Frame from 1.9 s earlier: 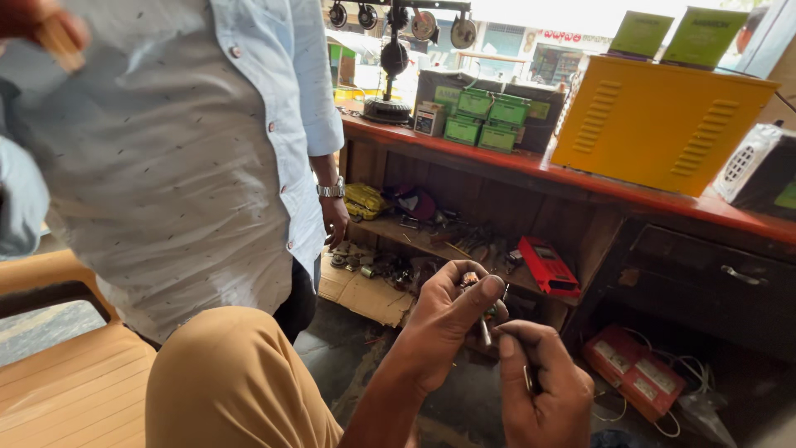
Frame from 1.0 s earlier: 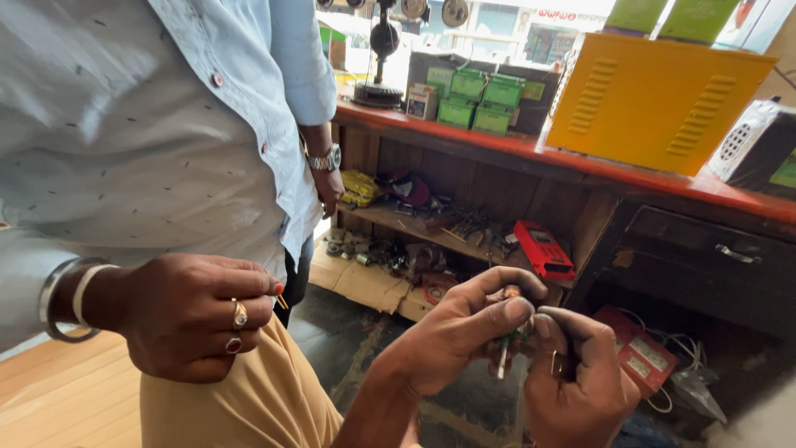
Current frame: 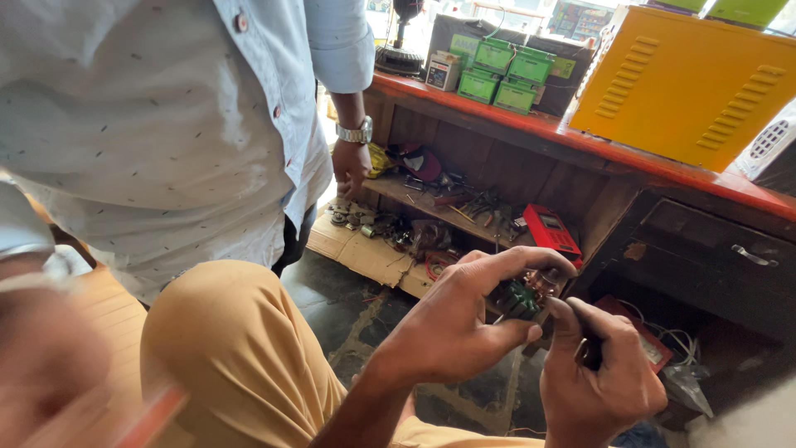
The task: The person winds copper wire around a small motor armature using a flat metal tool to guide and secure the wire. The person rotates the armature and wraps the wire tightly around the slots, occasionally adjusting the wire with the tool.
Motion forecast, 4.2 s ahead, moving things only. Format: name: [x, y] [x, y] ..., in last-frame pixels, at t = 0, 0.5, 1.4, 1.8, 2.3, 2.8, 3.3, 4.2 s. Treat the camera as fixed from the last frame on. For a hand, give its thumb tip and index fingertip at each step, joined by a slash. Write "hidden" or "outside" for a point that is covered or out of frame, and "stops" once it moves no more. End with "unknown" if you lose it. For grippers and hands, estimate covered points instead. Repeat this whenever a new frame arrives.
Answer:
small motor armature: [525, 295] [533, 292] [508, 252] [504, 252] [499, 255] [523, 282] [538, 288] [562, 300]
flat metal tool: [583, 351] [588, 345] [583, 354] [579, 359] [556, 346] [577, 356] [595, 354] [635, 368]
left hand: [530, 338]/[560, 267] [538, 336]/[565, 275] [500, 264]/[506, 199] [498, 259]/[504, 198] [519, 264]/[510, 211] [534, 278]/[542, 246] [543, 285]/[565, 259] [554, 324]/[580, 275]
right hand: [555, 295]/[577, 305] [567, 292]/[581, 306] [539, 304]/[541, 291] [526, 315]/[526, 296] [512, 322]/[510, 312] [552, 297]/[556, 295] [566, 296]/[574, 292] [590, 298]/[599, 306]

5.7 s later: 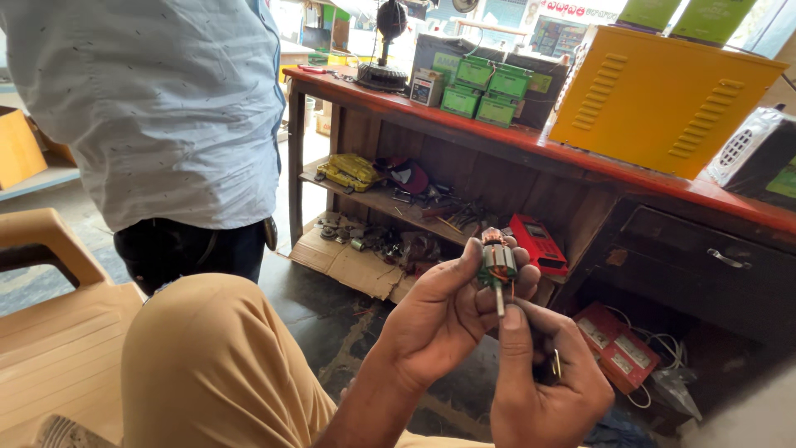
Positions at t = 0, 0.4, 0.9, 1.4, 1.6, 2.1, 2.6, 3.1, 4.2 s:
small motor armature: [498, 260] [490, 259] [493, 261] [484, 255] [483, 258] [494, 267] [495, 261] [484, 248] [535, 301]
flat metal tool: [556, 366] [534, 363] [541, 364] [533, 365] [523, 365] [539, 368] [549, 368] hidden hidden
copper wire: [512, 294] [506, 291] [511, 294] [507, 347] [506, 370] [502, 430] [500, 416] hidden hidden
left hand: [463, 241]/[499, 242] [457, 234]/[508, 250] [458, 236]/[514, 249] [464, 241]/[478, 230] [469, 242]/[480, 232] [501, 270]/[493, 242] [506, 268]/[498, 240] [494, 254]/[492, 233] [547, 319]/[557, 296]
right hand: [512, 309]/[514, 300] [512, 311]/[509, 290] [515, 315]/[516, 291] [505, 317]/[506, 300] [495, 323]/[496, 306] [520, 313]/[524, 300] [521, 320]/[527, 305] [507, 308]/[512, 299] [563, 325]/[578, 320]

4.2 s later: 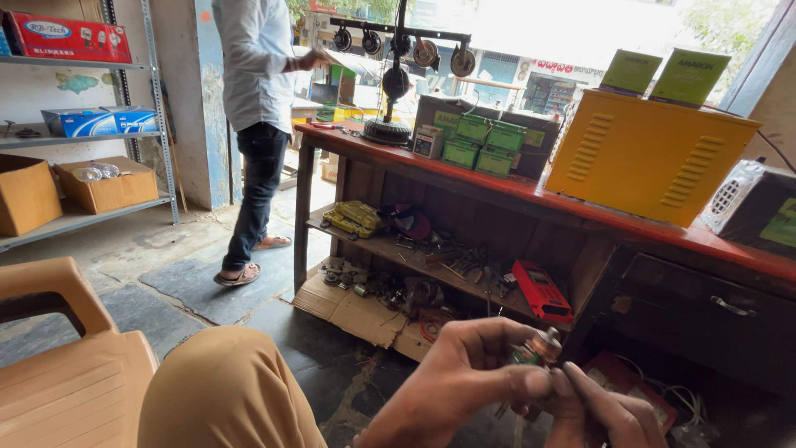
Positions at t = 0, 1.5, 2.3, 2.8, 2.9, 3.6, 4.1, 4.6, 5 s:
small motor armature: [530, 357] [530, 362] [487, 332] [483, 332] [481, 334] [483, 322] [472, 321] [485, 323] [492, 323]
flat metal tool: hidden [617, 430] [555, 445] [545, 431] [538, 427] [544, 410] [510, 430] [512, 417] [536, 398]
left hand: [541, 375]/[551, 352] [508, 361]/[550, 351] [455, 294]/[517, 302] [454, 294]/[516, 308] [455, 294]/[516, 308] [453, 294]/[497, 294] [441, 291]/[498, 293] [470, 306]/[486, 291] [502, 318]/[497, 301]
right hand: [562, 378]/[576, 374] [554, 374]/[560, 366] [516, 377]/[519, 361] [520, 369]/[522, 350] [519, 371]/[517, 348] [507, 372]/[502, 348] [481, 377]/[481, 353] [485, 376]/[489, 355] [514, 371]/[508, 364]

